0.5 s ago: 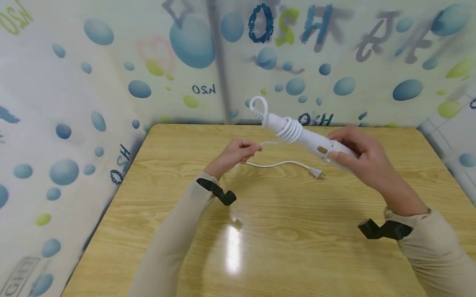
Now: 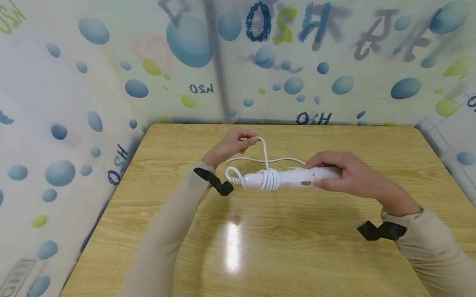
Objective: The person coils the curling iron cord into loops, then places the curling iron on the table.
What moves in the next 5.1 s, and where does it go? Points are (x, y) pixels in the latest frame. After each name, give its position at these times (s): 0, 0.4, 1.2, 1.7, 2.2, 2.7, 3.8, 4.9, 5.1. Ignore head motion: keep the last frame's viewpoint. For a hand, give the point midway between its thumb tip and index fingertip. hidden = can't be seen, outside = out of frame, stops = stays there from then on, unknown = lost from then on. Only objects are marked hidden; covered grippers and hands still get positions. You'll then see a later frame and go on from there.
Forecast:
white curling iron with cord: (306, 177) (304, 193) (311, 177) (311, 156) (321, 135) (323, 133) (314, 160) (304, 191) (305, 184)
left hand: (255, 140) (253, 139) (261, 139) (276, 156) (275, 173) (262, 165) (251, 151) (264, 136) (267, 140)
right hand: (306, 176) (303, 192) (307, 179) (309, 158) (321, 137) (325, 134) (312, 157) (302, 190) (303, 185)

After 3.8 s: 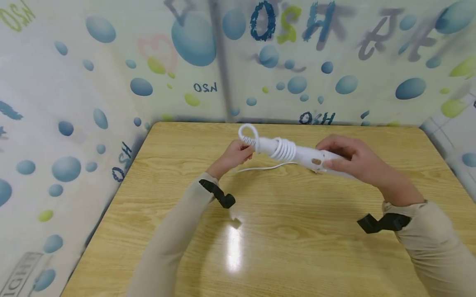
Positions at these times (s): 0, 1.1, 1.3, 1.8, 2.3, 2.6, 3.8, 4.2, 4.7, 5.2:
white curling iron with cord: (318, 159) (307, 189) (308, 182) (310, 160) (318, 138) (319, 134) (333, 126) (320, 148) (326, 141) (308, 188)
left hand: (254, 150) (268, 134) (270, 138) (278, 149) (278, 165) (275, 174) (256, 145) (252, 132) (246, 136) (257, 141)
right hand: (315, 156) (305, 189) (306, 184) (307, 163) (316, 141) (318, 135) (336, 127) (323, 147) (325, 142) (308, 186)

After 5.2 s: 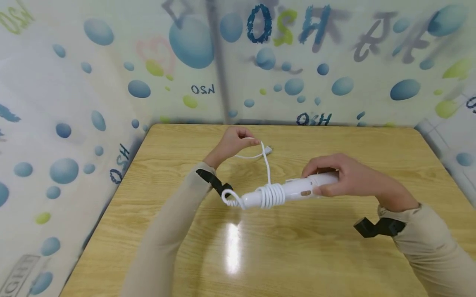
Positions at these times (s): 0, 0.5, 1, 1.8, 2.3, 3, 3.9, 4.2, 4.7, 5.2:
white curling iron with cord: (305, 188) (305, 201) (309, 183) (317, 132) (323, 123) (330, 116) (316, 148) (322, 134) (299, 176) (294, 195)
left hand: (254, 142) (265, 135) (272, 138) (271, 151) (266, 154) (256, 154) (243, 138) (239, 145) (245, 144) (253, 135)
right hand: (305, 186) (305, 200) (308, 185) (316, 134) (325, 123) (330, 116) (315, 147) (322, 136) (299, 174) (294, 194)

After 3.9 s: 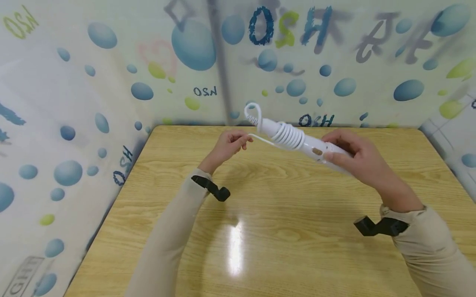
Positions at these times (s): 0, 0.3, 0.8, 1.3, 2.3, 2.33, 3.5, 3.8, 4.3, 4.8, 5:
white curling iron with cord: (318, 149) (325, 136) (301, 177) (296, 196) (304, 159) (305, 158) (330, 124) (340, 119) (331, 130) (307, 173) (303, 195)
left hand: (245, 139) (241, 147) (247, 145) (255, 136) (277, 154) (278, 155) (268, 158) (253, 160) (238, 141) (246, 149) (252, 151)
right hand: (317, 148) (324, 138) (301, 175) (297, 195) (302, 161) (303, 159) (332, 125) (340, 120) (331, 130) (307, 170) (303, 192)

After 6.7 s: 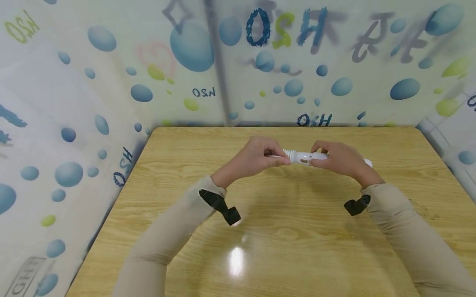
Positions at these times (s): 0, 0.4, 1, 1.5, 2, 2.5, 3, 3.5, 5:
white curling iron with cord: (309, 158) (312, 142) (317, 138) (311, 150) (318, 151) (308, 172) (298, 188) (298, 172) (300, 139)
left hand: (284, 162) (280, 169) (265, 163) (260, 161) (252, 161) (260, 156) (264, 146) (278, 146) (271, 158)
right hand: (306, 159) (310, 142) (315, 137) (310, 149) (312, 149) (306, 169) (298, 186) (297, 172) (300, 139)

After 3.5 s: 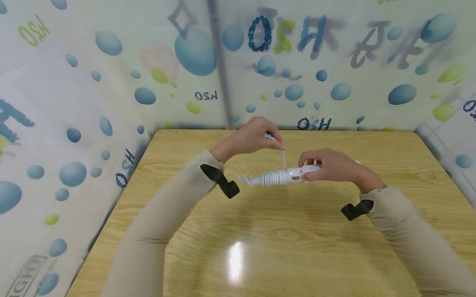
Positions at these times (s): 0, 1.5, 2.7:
white curling iron with cord: (298, 173) (300, 141) (283, 187)
left hand: (279, 148) (272, 159) (255, 182)
right hand: (297, 174) (300, 141) (282, 190)

